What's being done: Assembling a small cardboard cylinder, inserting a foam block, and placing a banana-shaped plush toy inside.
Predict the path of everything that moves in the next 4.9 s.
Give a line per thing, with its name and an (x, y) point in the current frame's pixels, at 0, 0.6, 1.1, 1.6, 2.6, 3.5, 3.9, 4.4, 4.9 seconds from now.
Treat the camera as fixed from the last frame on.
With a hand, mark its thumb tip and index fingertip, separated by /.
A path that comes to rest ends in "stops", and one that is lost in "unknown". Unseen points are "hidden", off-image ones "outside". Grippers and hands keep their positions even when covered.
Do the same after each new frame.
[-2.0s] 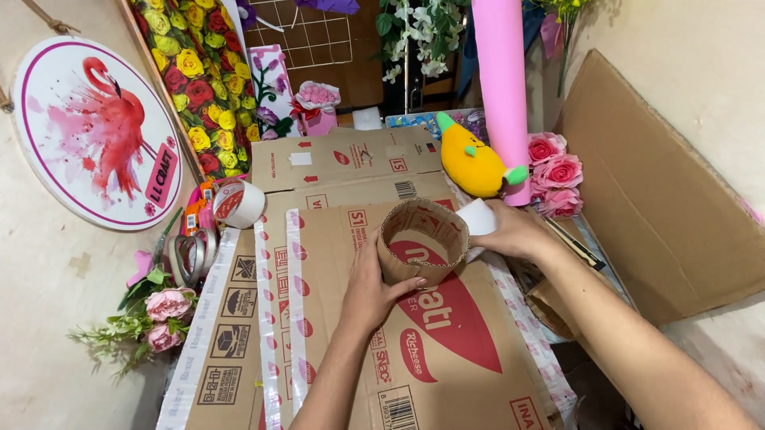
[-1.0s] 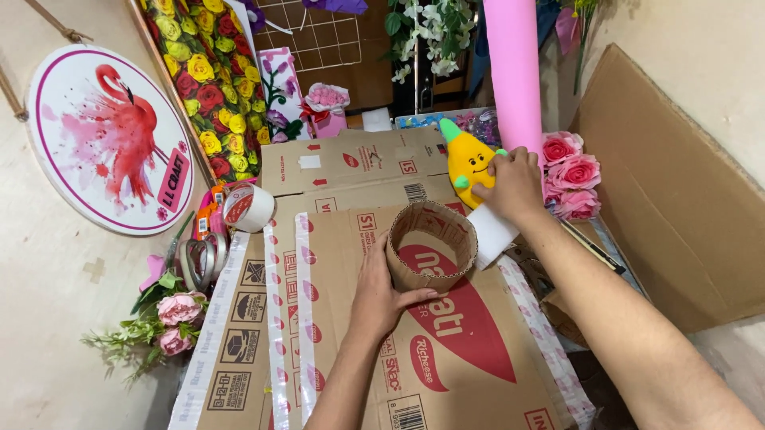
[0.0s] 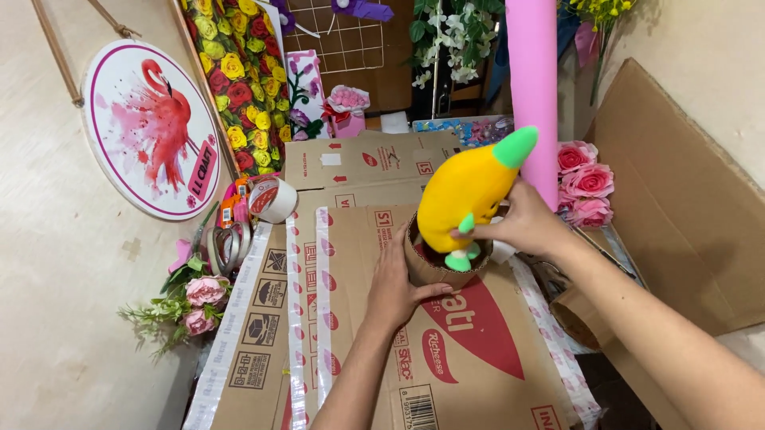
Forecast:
yellow banana plush toy: (467, 197) (446, 230) (439, 225) (431, 218) (437, 214) stops
white foam block: (503, 250) (505, 229) stops
left hand: (456, 293)/(406, 223) (456, 292)/(408, 223) (444, 282)/(391, 219) (416, 260)/(391, 218) (439, 266)/(393, 226) (430, 283)/(400, 230) (408, 276)/(402, 233) stops
right hand: (457, 238)/(460, 186) (506, 198)/(505, 196) (444, 282)/(469, 222) (428, 253)/(458, 221) (450, 243)/(470, 214) (409, 260)/(459, 218) stops

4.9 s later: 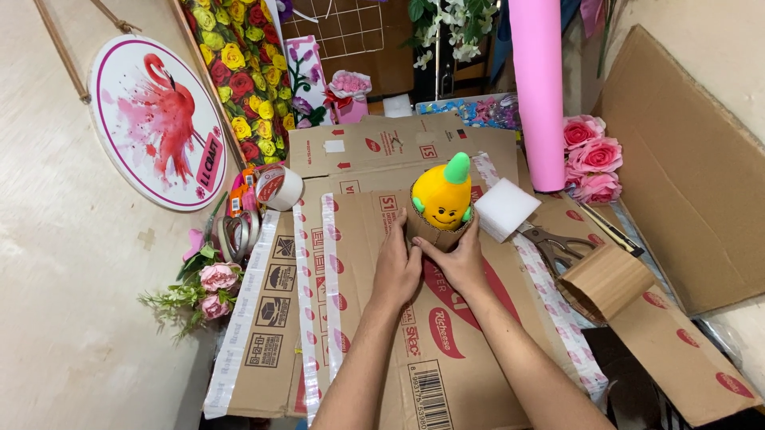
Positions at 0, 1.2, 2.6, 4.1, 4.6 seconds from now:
cardboard cylinder with red print inside: (436, 233) (430, 229) (432, 228) (439, 207) (439, 208)
yellow banana plush toy: (442, 195) (368, 185) (400, 161) (529, 157) (514, 162)
left hand: (413, 251)/(407, 215) (463, 238)/(398, 194) stops
right hand: (413, 243)/(463, 198) (429, 172)/(447, 130) (437, 178)/(463, 123) (496, 203)/(546, 164) (464, 220)/(503, 182)

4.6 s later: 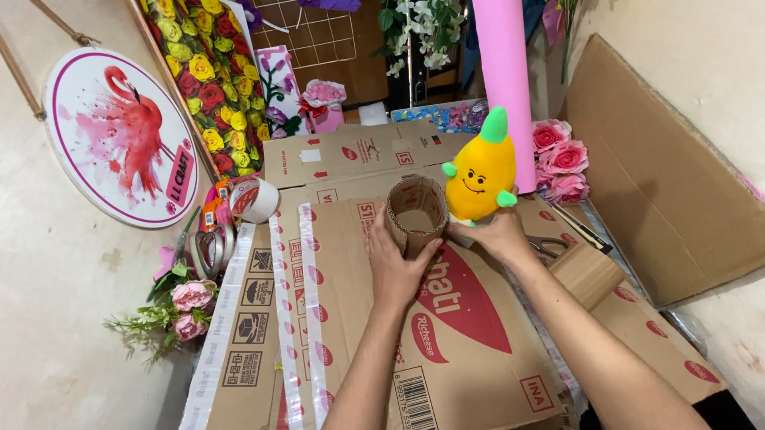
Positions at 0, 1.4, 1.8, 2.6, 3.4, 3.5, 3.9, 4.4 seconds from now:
cardboard cylinder with red print inside: (417, 216) (420, 226) (424, 245) (428, 251) (421, 232) (421, 233) (426, 232) (432, 229)
yellow banana plush toy: (482, 173) (507, 193) stops
white foam block: (460, 235) (482, 192) (415, 206) (421, 221) (415, 232) (415, 232) (415, 235) (422, 233)
left hand: (442, 242)/(382, 202) (405, 235)/(399, 218) (404, 236)/(388, 206) (408, 241)/(395, 211) (411, 241)/(395, 209) (410, 240)/(396, 210) (397, 240)/(396, 210) (393, 237)/(389, 202)
right hand: (443, 226)/(478, 187) (475, 209)/(512, 168) (421, 242)/(419, 175) (425, 207)/(435, 150) (432, 234)/(437, 250) (437, 224)/(430, 227) (413, 253)/(459, 202) (420, 253)/(470, 203)

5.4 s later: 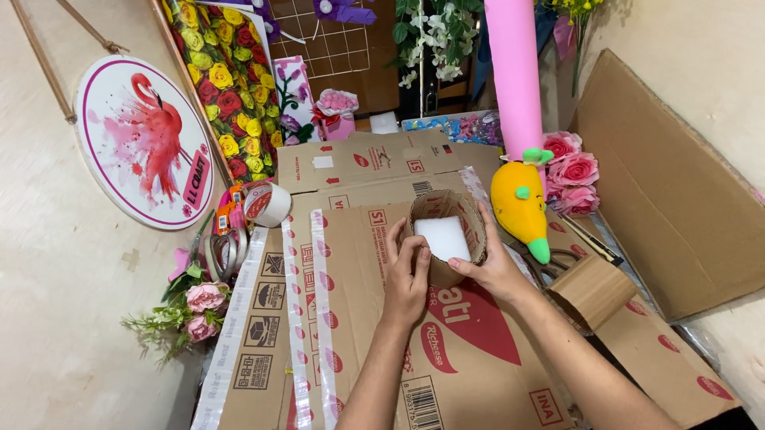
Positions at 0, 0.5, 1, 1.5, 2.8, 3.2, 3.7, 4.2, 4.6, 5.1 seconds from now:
cardboard cylinder with red print inside: (447, 236) (452, 236) (447, 237) (450, 237) (450, 239) (450, 236) (448, 238) (452, 264) stops
yellow banana plush toy: (519, 202) (519, 202) (519, 202) (520, 199) (509, 211) (536, 197) (509, 163) (452, 203) stops
right hand: (447, 261)/(480, 201) (461, 249)/(453, 231) (456, 240)/(464, 213) (510, 238)/(556, 204) (488, 219)/(518, 187) (531, 162)/(559, 151) (542, 101)/(551, 118) (442, 211)/(461, 164) (441, 199)/(469, 166) (470, 186)/(489, 168)

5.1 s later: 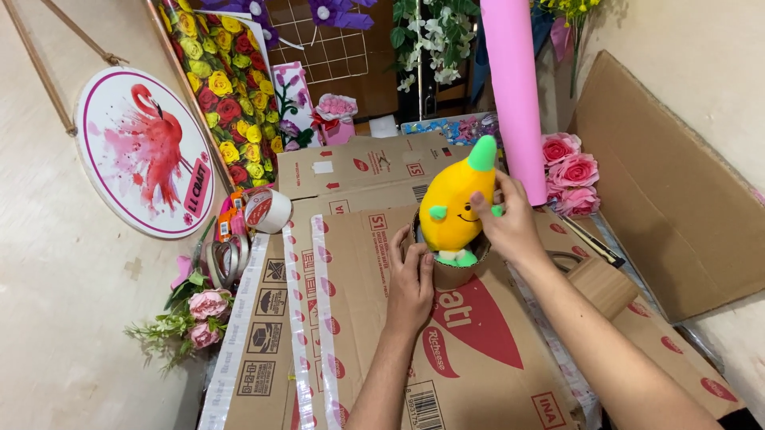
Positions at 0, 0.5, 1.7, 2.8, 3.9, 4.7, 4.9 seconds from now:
cardboard cylinder with red print inside: (452, 268) (449, 269) (431, 255) (435, 248) stops
yellow banana plush toy: (457, 205) (459, 206) (442, 195) (438, 189) stops
left hand: (428, 256)/(430, 258) (426, 255)/(430, 257) (448, 259)/(387, 219) (442, 255)/(393, 221) (417, 247)/(399, 218) stops
right hand: (469, 189)/(487, 170) (450, 226)/(486, 192) (415, 265)/(470, 212) (417, 259)/(467, 207) (429, 252)/(459, 213) stops

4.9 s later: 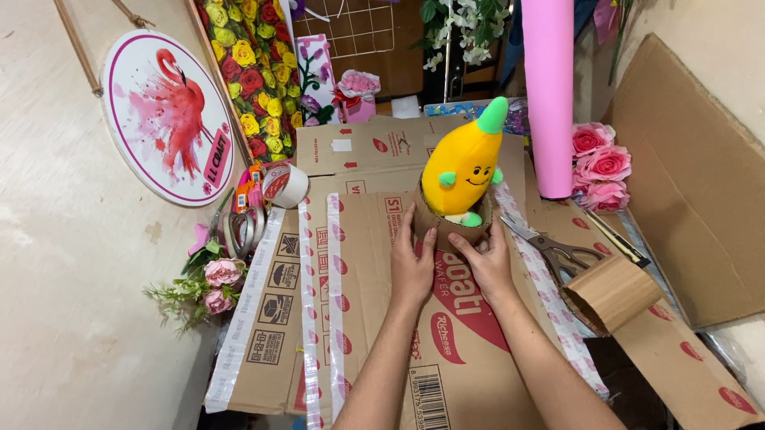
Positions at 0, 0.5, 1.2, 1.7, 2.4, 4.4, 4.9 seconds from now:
cardboard cylinder with red print inside: (452, 229) (452, 230) (452, 230) (451, 230) (452, 230) (451, 196) (452, 199)
yellow banana plush toy: (461, 168) (462, 168) (461, 167) (461, 167) (462, 168) (467, 146) (472, 146)
right hand: (448, 235)/(482, 199) (449, 235)/(483, 200) (448, 235)/(484, 199) (449, 235)/(483, 199) (449, 235)/(484, 199) (436, 208)/(480, 176) (440, 210)/(485, 178)

